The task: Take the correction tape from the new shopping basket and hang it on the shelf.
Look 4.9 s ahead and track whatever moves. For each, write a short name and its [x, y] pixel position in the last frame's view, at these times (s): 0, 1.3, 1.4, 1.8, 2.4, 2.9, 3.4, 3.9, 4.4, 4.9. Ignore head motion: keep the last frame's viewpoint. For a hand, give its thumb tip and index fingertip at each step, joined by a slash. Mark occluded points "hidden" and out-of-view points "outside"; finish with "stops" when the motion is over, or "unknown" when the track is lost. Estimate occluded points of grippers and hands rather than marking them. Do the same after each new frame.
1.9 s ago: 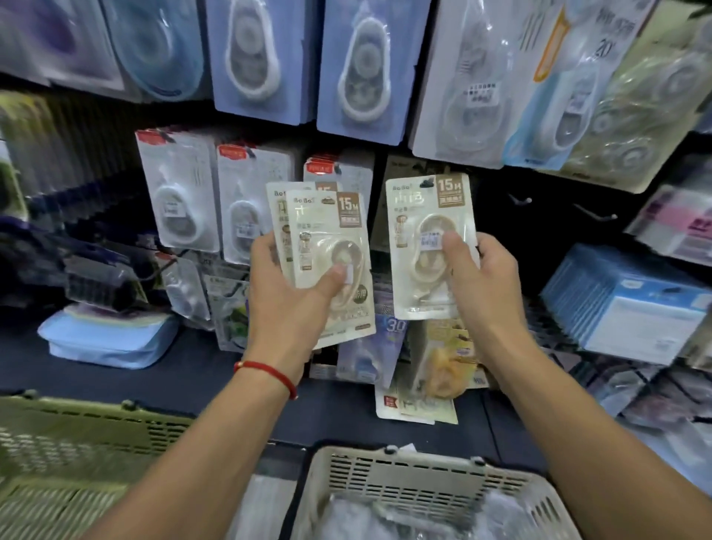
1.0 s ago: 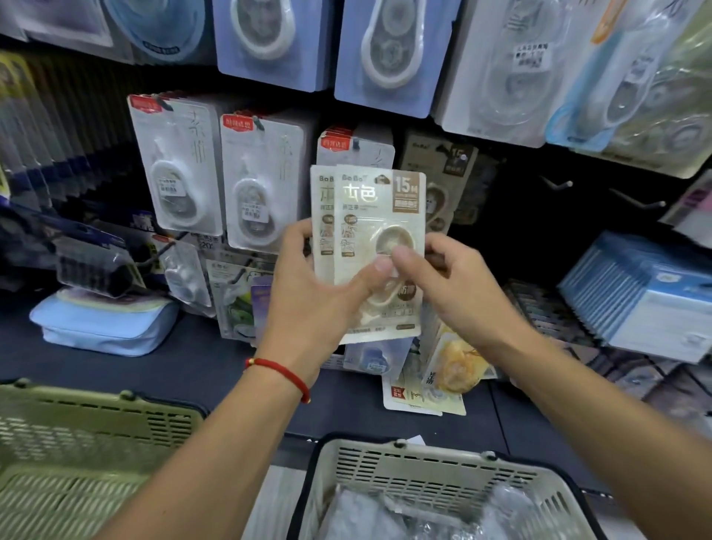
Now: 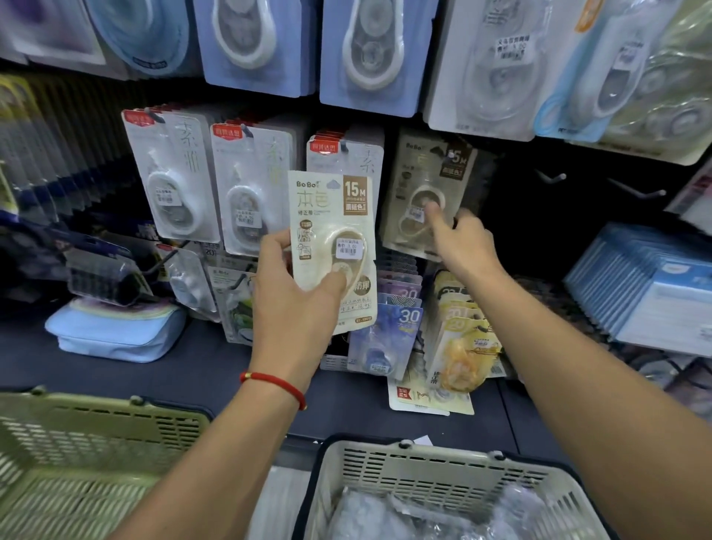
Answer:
cream 15M correction tape pack: [333, 251] [424, 197] [425, 198] [433, 197] [441, 264] stops
cream 15M correction tape pack: hidden hidden hidden hidden outside outside outside outside [392, 456] [377, 370]
cream 15M correction tape pack: hidden hidden hidden hidden outside outside outside outside [420, 506] [399, 413]
cream 15M correction tape pack: hidden hidden hidden hidden outside outside outside outside outside [500, 450]
left hand: [346, 268]/[316, 236] [352, 306]/[368, 238] [343, 307]/[365, 237] [338, 306]/[366, 253] outside/[451, 525] outside/[433, 481] outside/[398, 504] [412, 501]/[403, 502] [431, 500]/[396, 459] [426, 394]/[386, 356]
right hand: [431, 194]/[443, 210] [442, 223]/[457, 218] [442, 243]/[454, 215] [444, 276]/[419, 225] outside outside outside outside outside [481, 391]/[460, 366]

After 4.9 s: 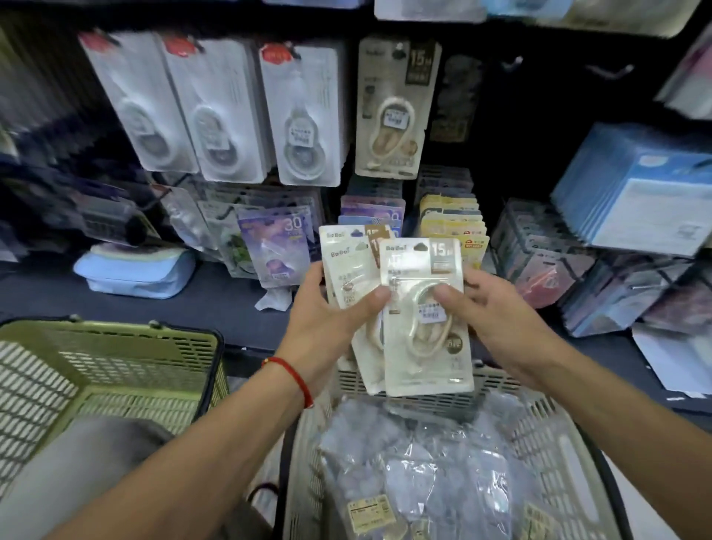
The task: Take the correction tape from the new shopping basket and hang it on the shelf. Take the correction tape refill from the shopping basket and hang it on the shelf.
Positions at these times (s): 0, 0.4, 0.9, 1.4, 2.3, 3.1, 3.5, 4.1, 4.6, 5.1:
cream 15M correction tape pack: [333, 267] [238, 96] [189, 87] [256, 124] [294, 146] [378, 119] [375, 106] [443, 200] stops
cream 15M correction tape pack: [363, 312] [310, 167] [280, 162] [353, 157] [392, 98] hidden hidden hidden hidden hidden
cream 15M correction tape pack: [425, 316] [398, 134] [396, 123] [393, 73] hidden hidden hidden hidden hidden hidden
beige shopping basket with black rim: [445, 468] [445, 468] [445, 468] [445, 468] [445, 468] [445, 468] [445, 468] [445, 468] [449, 485] [517, 489]
left hand: [386, 293]/[354, 266] [328, 150]/[279, 121] [293, 140]/[224, 107] [333, 140]/[295, 126] [328, 170]/[289, 117] [364, 187]/[349, 131] [332, 214]/[327, 141] [342, 341]/[347, 299] [346, 381]/[328, 354] [400, 390]/[368, 350]
right hand: [436, 288]/[423, 272] [417, 94]/[425, 100] [409, 99]/[423, 105] [369, 142]/[368, 144] [365, 149]/[378, 129] [405, 115]/[413, 108] [385, 199]/[377, 141] [476, 325]/[462, 297] [546, 421]/[522, 365] [588, 422]/[578, 373]

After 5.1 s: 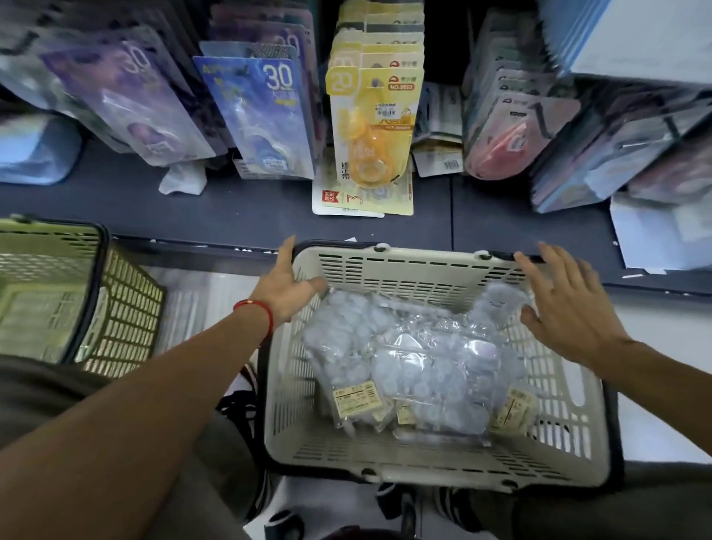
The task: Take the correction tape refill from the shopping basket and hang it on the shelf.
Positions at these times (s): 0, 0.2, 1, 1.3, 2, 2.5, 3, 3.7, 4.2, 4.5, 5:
clear correction tape refill pouch: hidden hidden [429, 331] [350, 293] [371, 281] [411, 328] [365, 296] [391, 284] [328, 121] outside outside
clear correction tape refill pouch: hidden hidden hidden [444, 355] [464, 348] [437, 307] [390, 310] [407, 290] [358, 127] outside outside
clear correction tape refill pouch: hidden hidden hidden hidden [467, 424] [467, 424] [448, 384] [435, 301] [432, 134] outside outside
left hand: [321, 279]/[290, 236] [361, 306]/[365, 263] [405, 318]/[393, 298] [335, 309]/[317, 283] [363, 335]/[361, 291] [423, 304]/[434, 295] [389, 329]/[375, 290] [420, 309]/[396, 263] [405, 175]/[365, 106] outside outside
right hand: [526, 304]/[528, 253] [432, 363]/[424, 319] [438, 314]/[429, 333] [435, 346]/[432, 322] [483, 317]/[492, 305] [465, 278]/[456, 280] [447, 366]/[473, 337] [438, 291]/[450, 263] [419, 118]/[425, 117] outside outside

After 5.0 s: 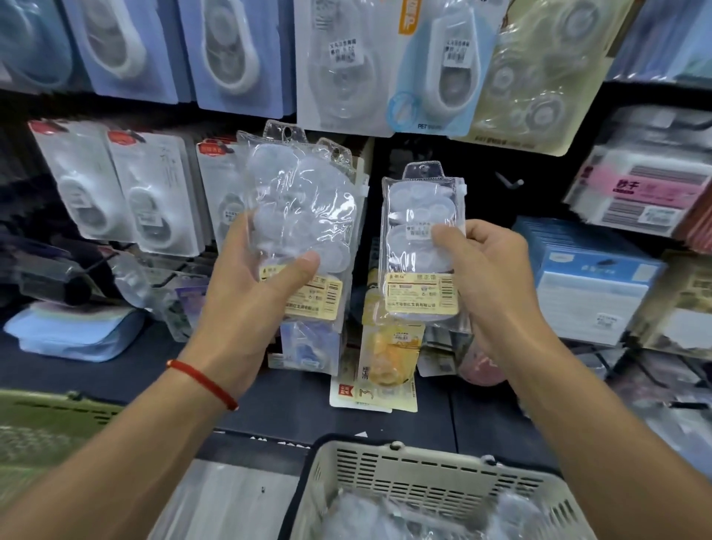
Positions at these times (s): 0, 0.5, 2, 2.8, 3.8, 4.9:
clear correction tape refill pouch: [267, 212] [296, 222] [391, 259] [408, 223] [395, 235] [395, 235]
clear correction tape refill pouch: [309, 228] [342, 247] [414, 169] hidden hidden hidden
clear correction tape refill pouch: [423, 245] [418, 197] hidden hidden hidden hidden
left hand: [316, 259]/[290, 212] [349, 277]/[323, 232] [383, 286]/[382, 258] [341, 290]/[346, 239] [325, 312]/[347, 250] outside
right hand: [437, 222]/[437, 250] [413, 235]/[415, 232] [406, 243]/[404, 248] [422, 236]/[428, 246] [426, 281]/[418, 247] outside

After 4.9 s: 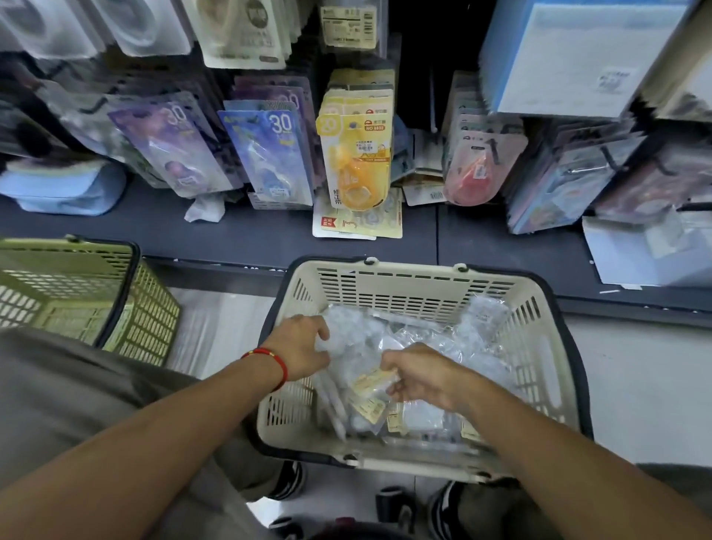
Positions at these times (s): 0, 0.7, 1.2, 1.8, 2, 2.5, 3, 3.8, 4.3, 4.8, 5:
clear correction tape refill pouch: [362, 362] [305, 304] [325, 292] [307, 291] [304, 292] [320, 298] [302, 291] [181, 14] outside outside outside
clear correction tape refill pouch: hidden [376, 327] [368, 298] [329, 298] [326, 300] [333, 303] [320, 295] [221, 21] outside outside outside
clear correction tape refill pouch: hidden [372, 384] [372, 384] [376, 384] [372, 371] [353, 313] [341, 302] [258, 34] outside outside outside
clear correction tape refill pouch: hidden [403, 399] [403, 399] [403, 399] [403, 399] [403, 399] [396, 380] outside outside outside outside
left hand: [325, 355]/[326, 336] [306, 313]/[310, 295] [343, 282]/[343, 285] [336, 308]/[327, 285] [330, 306]/[323, 281] [359, 324]/[343, 302] [343, 309]/[326, 287] [283, 58]/[240, 38] outside outside outside
right hand: [379, 371]/[379, 373] [389, 314]/[388, 311] [386, 263]/[375, 273] [393, 365]/[403, 335] [395, 352]/[397, 335] [390, 272]/[408, 269] [395, 356]/[410, 336] outside/[375, 22] outside outside outside

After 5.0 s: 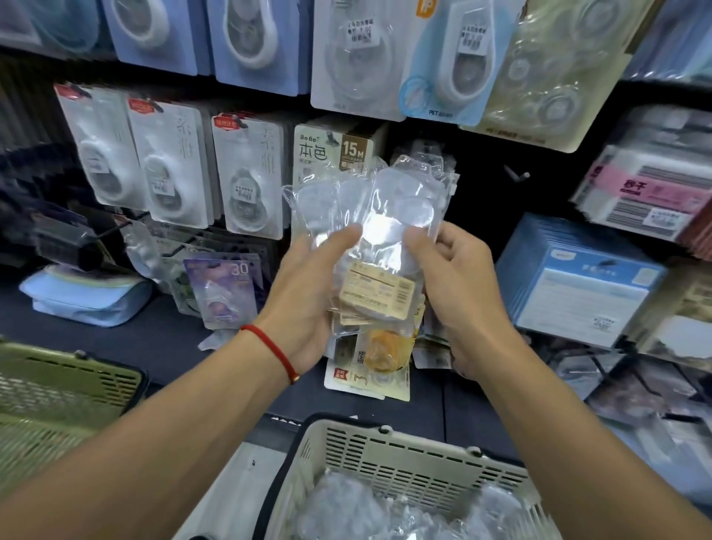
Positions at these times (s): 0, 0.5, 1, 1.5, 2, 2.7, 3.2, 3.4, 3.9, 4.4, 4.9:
clear correction tape refill pouch: [314, 217] [293, 203] [288, 199] [329, 231] [328, 225] [415, 232] [415, 216] [414, 208] [418, 178] [418, 215] [418, 215]
clear correction tape refill pouch: [347, 228] [351, 236] [348, 234] [424, 236] [414, 231] hidden hidden hidden hidden hidden hidden
clear correction tape refill pouch: [392, 245] [428, 227] [418, 211] hidden hidden hidden hidden hidden hidden hidden hidden
left hand: [363, 233]/[347, 232] [328, 211]/[320, 210] [324, 211]/[313, 203] [351, 240]/[338, 214] [340, 244]/[316, 210] [379, 270]/[371, 217] [345, 267]/[353, 218] [331, 266]/[351, 204] [320, 273]/[347, 206] [367, 394]/[393, 364] outside/[426, 536]
right hand: [407, 223]/[399, 240] [440, 209]/[438, 228] [436, 218]/[452, 205] [441, 205]/[438, 226] [436, 209]/[437, 226] [449, 208]/[435, 228] [442, 241]/[459, 208] [411, 272]/[406, 217] [406, 243]/[406, 188] [460, 387]/[447, 381] outside

